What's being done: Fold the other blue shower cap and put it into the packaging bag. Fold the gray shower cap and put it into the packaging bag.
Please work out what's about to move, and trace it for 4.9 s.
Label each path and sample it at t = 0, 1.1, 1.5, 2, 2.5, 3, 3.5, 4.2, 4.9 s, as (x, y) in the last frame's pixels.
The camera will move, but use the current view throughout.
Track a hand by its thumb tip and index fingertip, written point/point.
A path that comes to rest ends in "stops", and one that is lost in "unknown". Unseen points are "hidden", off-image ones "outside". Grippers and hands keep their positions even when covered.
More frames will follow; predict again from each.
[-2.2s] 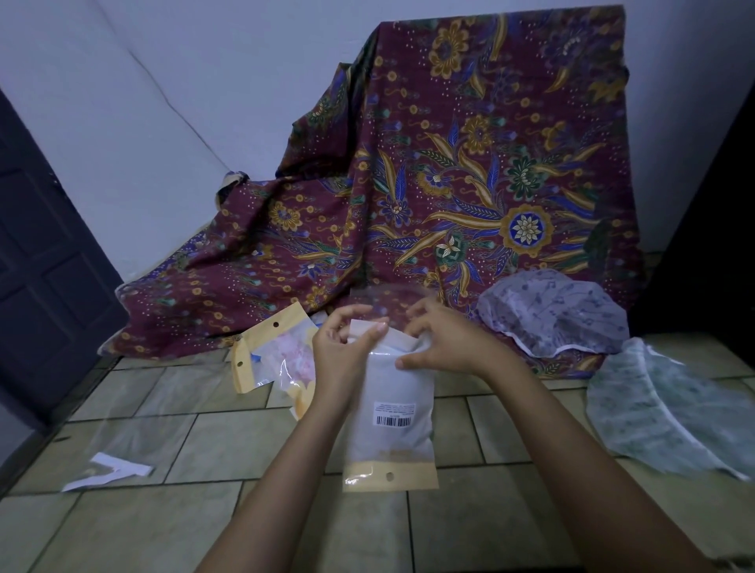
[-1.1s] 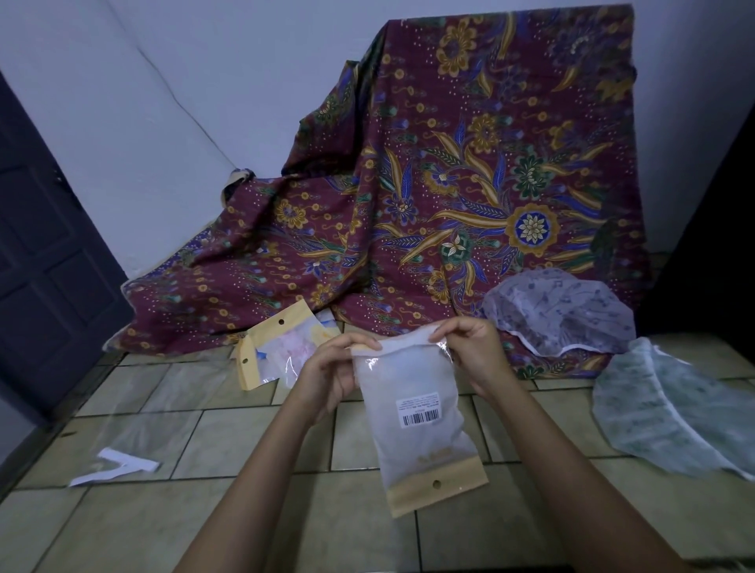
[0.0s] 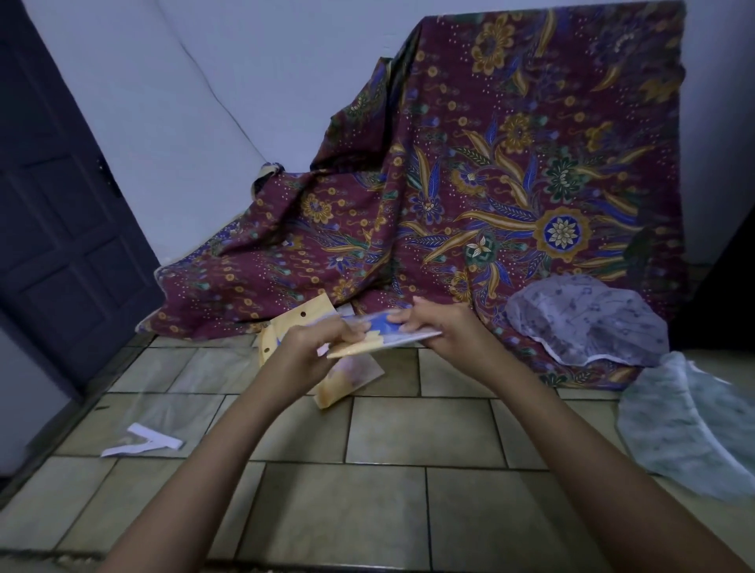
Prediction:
yellow-topped packaging bag with blue contents: (380, 332) (363, 339) (363, 337) (357, 339) (324, 341) (212, 341) stops
gray patterned shower cap: (585, 320) (585, 320) (585, 320) (585, 320) (539, 325) (370, 335) (362, 348) (347, 390) (303, 397)
left hand: (354, 346)/(363, 341) (354, 375)/(357, 370) (385, 380)/(380, 371) (385, 383)/(382, 378) (347, 372)/(342, 368) (376, 342)/(355, 295) (331, 327)/(339, 326) (259, 397)/(312, 370) (298, 337)/(304, 322)
right hand: (407, 329)/(402, 339) (390, 365)/(391, 373) (391, 378)/(376, 365) (521, 328)/(531, 280) (522, 333)/(519, 318) (425, 300)/(430, 297) (409, 324)/(407, 342) (439, 348)/(415, 354) (363, 388)/(374, 400)

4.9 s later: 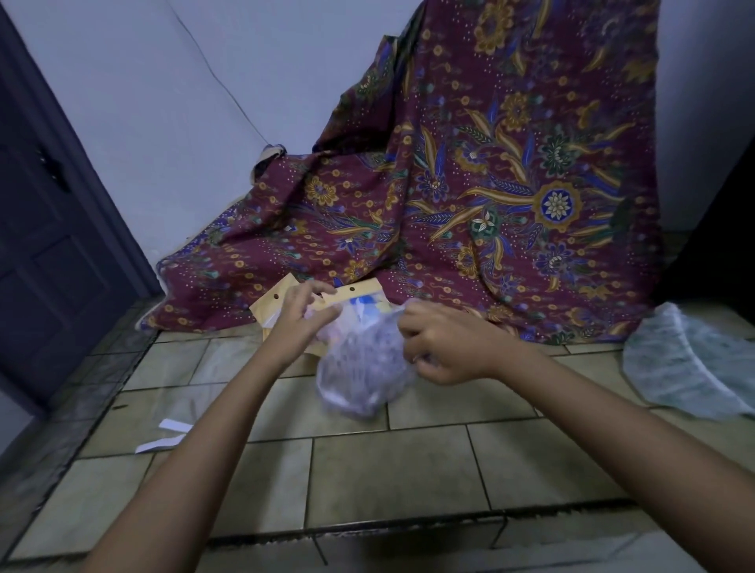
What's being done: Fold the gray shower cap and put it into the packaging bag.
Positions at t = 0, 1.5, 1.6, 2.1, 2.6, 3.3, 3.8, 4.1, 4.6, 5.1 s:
gray patterned shower cap: (367, 364) (383, 338) (378, 342) (366, 336) (381, 338) (390, 362) (383, 378) (369, 414) (389, 371) (392, 389)
left hand: (348, 310)/(344, 298) (372, 324)/(350, 310) (330, 292)/(351, 313) (308, 333)/(344, 327) (301, 345)/(292, 337) (358, 317)/(353, 308) (319, 348)/(311, 327) (360, 354)/(356, 346) (319, 331)/(328, 332) (342, 332)/(335, 349)
right hand: (417, 352)/(425, 364) (439, 323)/(430, 311) (419, 323)/(413, 311) (390, 334)/(394, 353) (479, 329)/(469, 319) (443, 312)/(450, 318) (446, 328)/(447, 323) (420, 314)/(425, 309) (442, 344)/(451, 357) (450, 308)/(449, 322)

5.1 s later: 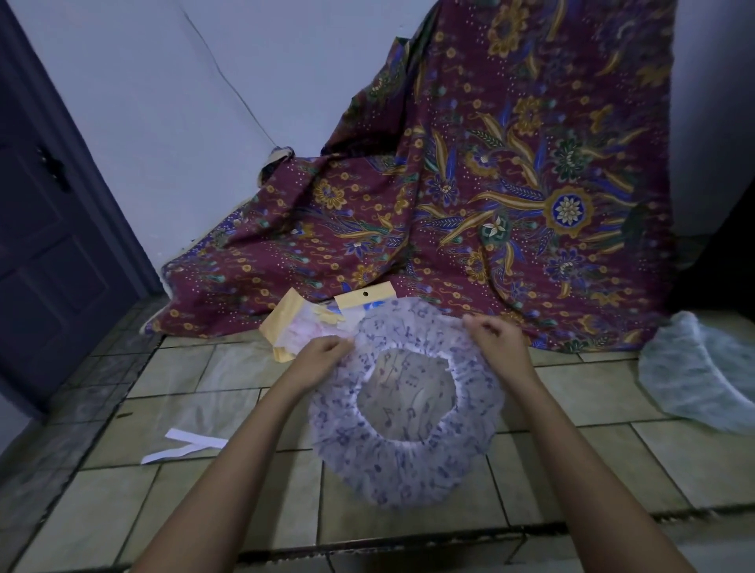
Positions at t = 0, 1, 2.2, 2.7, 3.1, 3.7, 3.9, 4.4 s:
gray patterned shower cap: (406, 399) (452, 407) (442, 392) (437, 385) (447, 387) (450, 398) (447, 403) (419, 386)
left hand: (352, 339)/(346, 356) (411, 353)/(404, 321) (439, 401)/(426, 354) (461, 437)/(447, 374) (459, 457)/(446, 377) (379, 412)/(395, 369) (343, 423)/(376, 389) (340, 398)/(336, 411)
right hand: (463, 315)/(462, 330) (522, 343)/(546, 359) (460, 412)/(482, 357) (451, 408)/(462, 387) (450, 457)/(452, 387) (511, 461)/(501, 378) (529, 468)/(509, 386) (492, 417)/(484, 407)

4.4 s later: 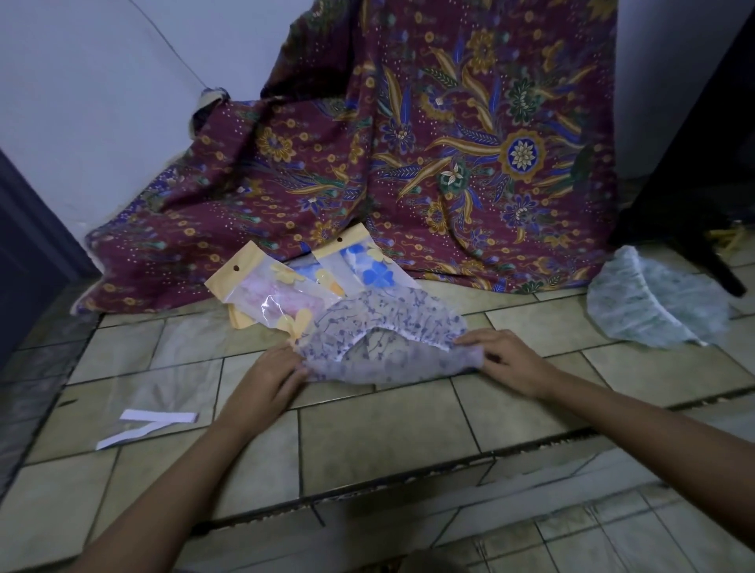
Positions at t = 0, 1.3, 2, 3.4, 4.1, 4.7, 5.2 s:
gray patterned shower cap: (387, 338) (378, 347) (377, 353) (387, 342) (386, 334) (397, 335) (407, 333)
left hand: (308, 357)/(305, 371) (295, 364)/(307, 346) (358, 354)/(348, 315) (402, 415)/(384, 413) (394, 410)/(401, 396) (405, 417)/(406, 396) (398, 369)/(397, 376)
right hand: (459, 358)/(450, 351) (340, 375)/(330, 334) (383, 347)/(384, 310) (430, 420)/(428, 407) (429, 369)/(428, 359) (421, 411)/(421, 392) (426, 361)/(424, 361)

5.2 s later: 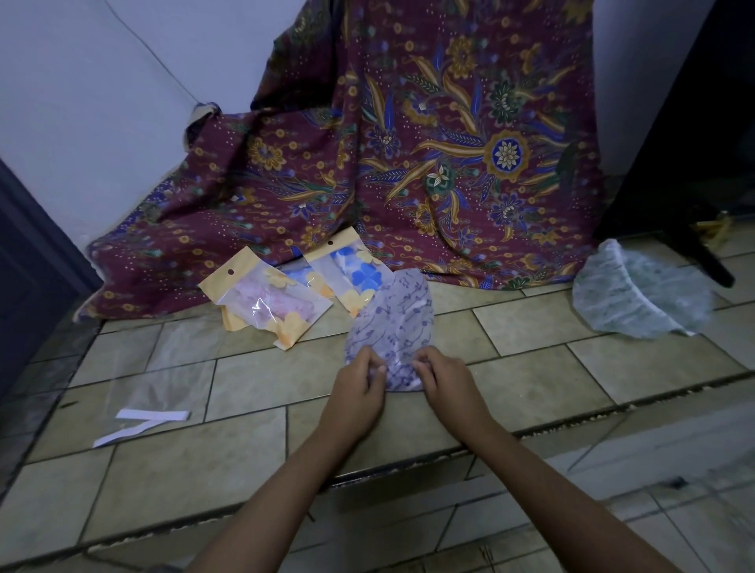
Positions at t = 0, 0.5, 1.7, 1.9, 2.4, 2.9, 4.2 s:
left hand: (383, 364)/(383, 371) (393, 399)/(395, 369) (372, 355)/(368, 367) (370, 368)/(372, 358) (371, 386)/(378, 370) (361, 338)/(357, 355) (374, 329)/(374, 325)
right hand: (412, 356)/(411, 357) (425, 387)/(436, 360) (422, 345)/(422, 357) (427, 346)/(424, 344) (420, 370)/(415, 369) (417, 337)/(414, 347) (414, 331)/(416, 350)

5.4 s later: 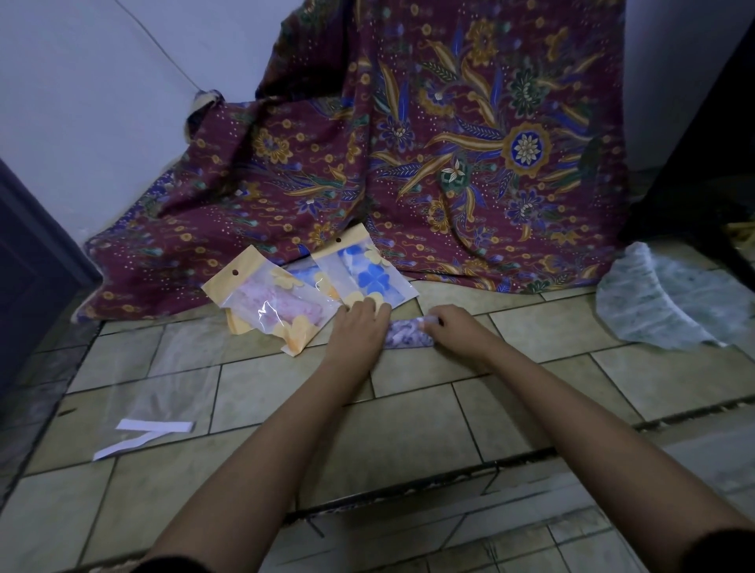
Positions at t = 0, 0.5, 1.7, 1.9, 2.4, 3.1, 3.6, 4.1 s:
gray patterned shower cap: (407, 333) (390, 344) (346, 332) (360, 302) (388, 289) (423, 275) (428, 251) (414, 254)
clear plastic bag with white strip: (168, 382) (168, 382) (171, 339) (242, 370) (333, 374) (390, 389) (397, 388) (403, 387)
left hand: (373, 335)/(375, 326) (377, 341)/(375, 343) (204, 362)/(148, 331) (283, 356)/(230, 319) (363, 365)/(316, 307) (344, 306)/(343, 306) (362, 300)/(358, 304) (375, 299)/(365, 309)
right hand: (416, 322)/(428, 331) (401, 349)/(402, 336) (348, 346)/(353, 337) (352, 319)/(342, 312) (375, 304)/(371, 291) (404, 286)/(405, 278) (407, 264)/(412, 255) (393, 278)/(397, 252)

